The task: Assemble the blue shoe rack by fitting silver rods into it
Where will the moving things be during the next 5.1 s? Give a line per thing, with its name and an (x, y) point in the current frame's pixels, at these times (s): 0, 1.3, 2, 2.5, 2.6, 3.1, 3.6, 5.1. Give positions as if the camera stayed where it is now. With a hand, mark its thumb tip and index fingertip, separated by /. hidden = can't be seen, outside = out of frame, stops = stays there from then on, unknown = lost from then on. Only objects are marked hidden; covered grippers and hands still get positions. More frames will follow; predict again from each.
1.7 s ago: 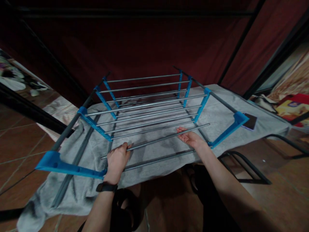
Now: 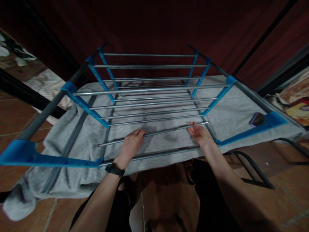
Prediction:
silver metal rod: (154, 133) (156, 131) (160, 132) (162, 132) (162, 132) (160, 133) (158, 131) (161, 131)
right hand: (193, 124)/(195, 123) (199, 124)/(201, 121) (202, 124)/(204, 123) (205, 122)/(206, 123) (205, 122)/(205, 123) (201, 123)/(201, 122) (197, 125)/(199, 122) (198, 122)/(198, 123)

